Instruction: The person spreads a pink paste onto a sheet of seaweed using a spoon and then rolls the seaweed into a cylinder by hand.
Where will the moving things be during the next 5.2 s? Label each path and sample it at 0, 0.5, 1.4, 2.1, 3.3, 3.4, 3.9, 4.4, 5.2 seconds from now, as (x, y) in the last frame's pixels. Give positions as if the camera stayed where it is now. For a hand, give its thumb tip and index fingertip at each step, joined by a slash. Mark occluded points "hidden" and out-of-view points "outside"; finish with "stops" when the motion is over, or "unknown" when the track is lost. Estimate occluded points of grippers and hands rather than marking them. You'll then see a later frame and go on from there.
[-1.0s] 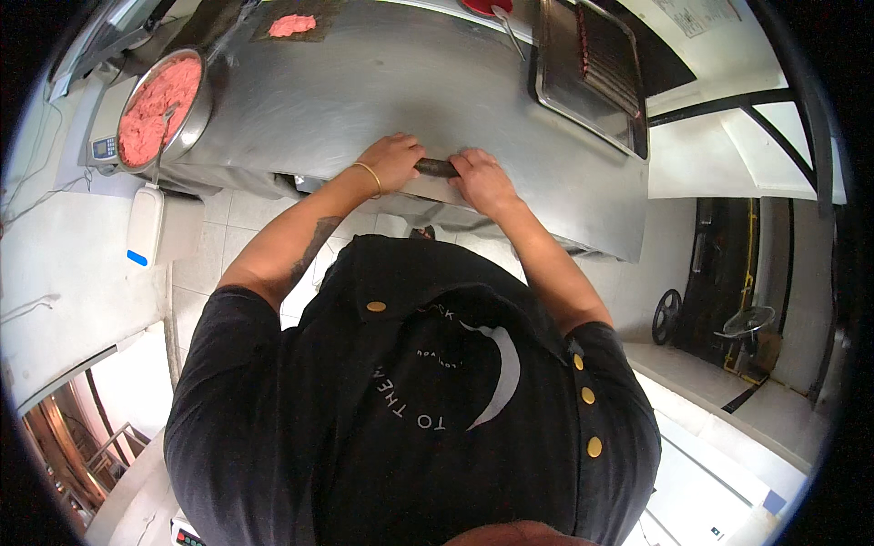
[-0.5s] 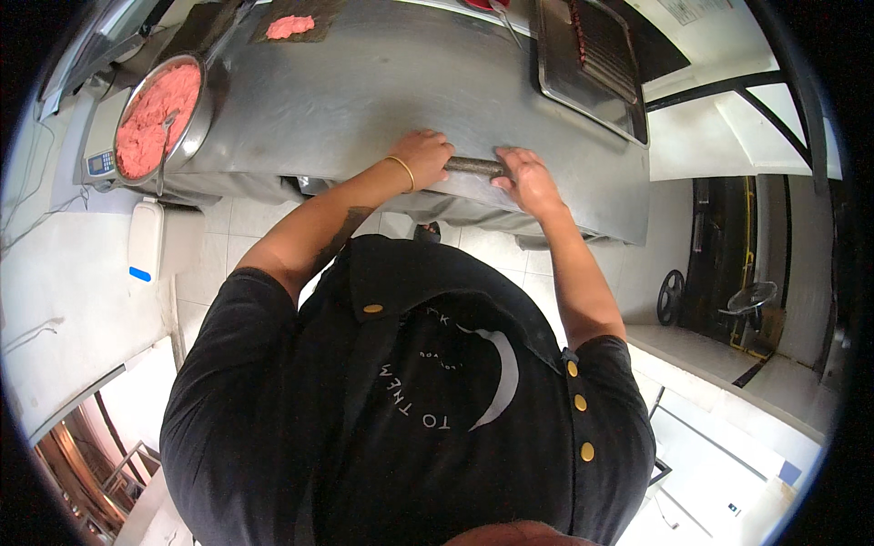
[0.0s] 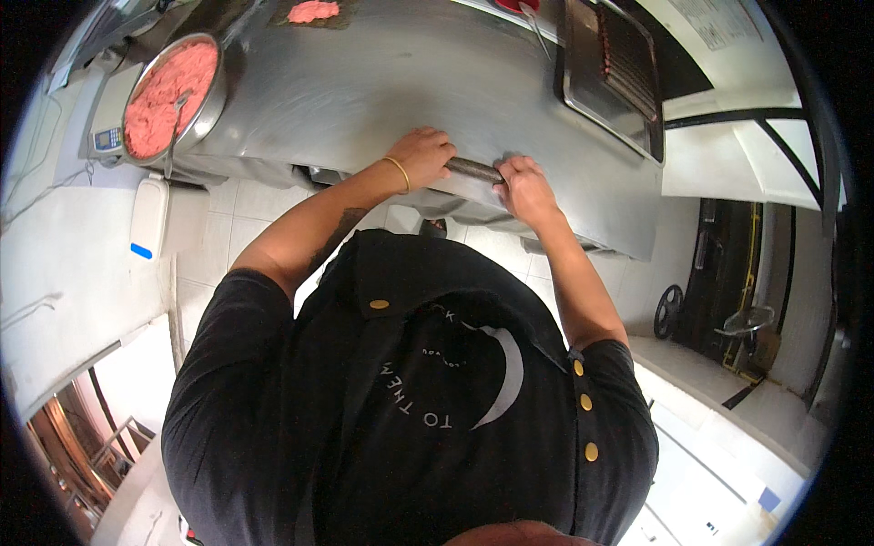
dark seaweed roll filled with pink paste: (468, 168) (398, 157) (383, 156) (423, 150) (451, 158) (451, 158) (494, 155) (492, 159) (480, 161)
left hand: (445, 174)/(448, 158) (336, 164)/(357, 176) (366, 164)/(350, 152) (398, 166)/(398, 149) (432, 169)/(437, 147) (430, 168)/(431, 148) (474, 167)/(477, 157) (483, 167)/(481, 152) (476, 168)/(471, 157)
right hand: (494, 189)/(496, 166) (429, 171)/(424, 149) (411, 164)/(402, 143) (452, 163)/(449, 141) (470, 179)/(468, 140) (472, 179)/(474, 137) (504, 173)/(509, 136) (503, 172)/(504, 158) (484, 179)/(481, 156)

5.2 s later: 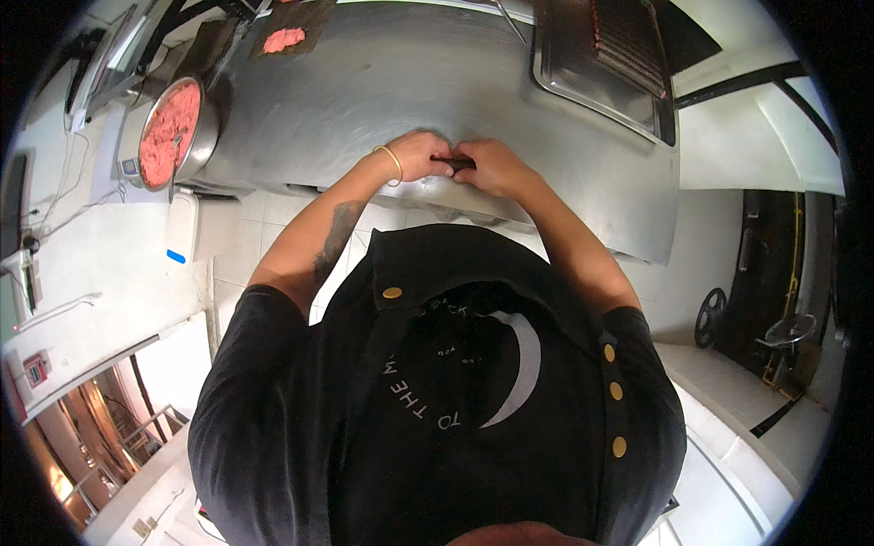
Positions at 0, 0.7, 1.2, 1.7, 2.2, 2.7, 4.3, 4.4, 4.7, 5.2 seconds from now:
dark seaweed roll filled with pink paste: (453, 162) (453, 156) (454, 161) (452, 161) (454, 167) (456, 163) (466, 167) stops
left hand: (447, 171)/(445, 160) (442, 167)/(443, 147) (443, 171)/(443, 152) (445, 169)/(444, 153) (434, 176)/(435, 159) (421, 169)/(423, 144) (434, 176)/(438, 153) (435, 176)/(438, 153) (468, 181)/(467, 161) (434, 178)/(438, 159)
right hand: (460, 181)/(457, 157) (456, 170)/(461, 150) (460, 173)/(464, 153) (460, 168)/(464, 158) (473, 179)/(476, 165) (493, 180)/(498, 156) (494, 185)/(500, 166) (493, 187)/(499, 167) (475, 182)/(476, 161) (505, 190)/(507, 172)

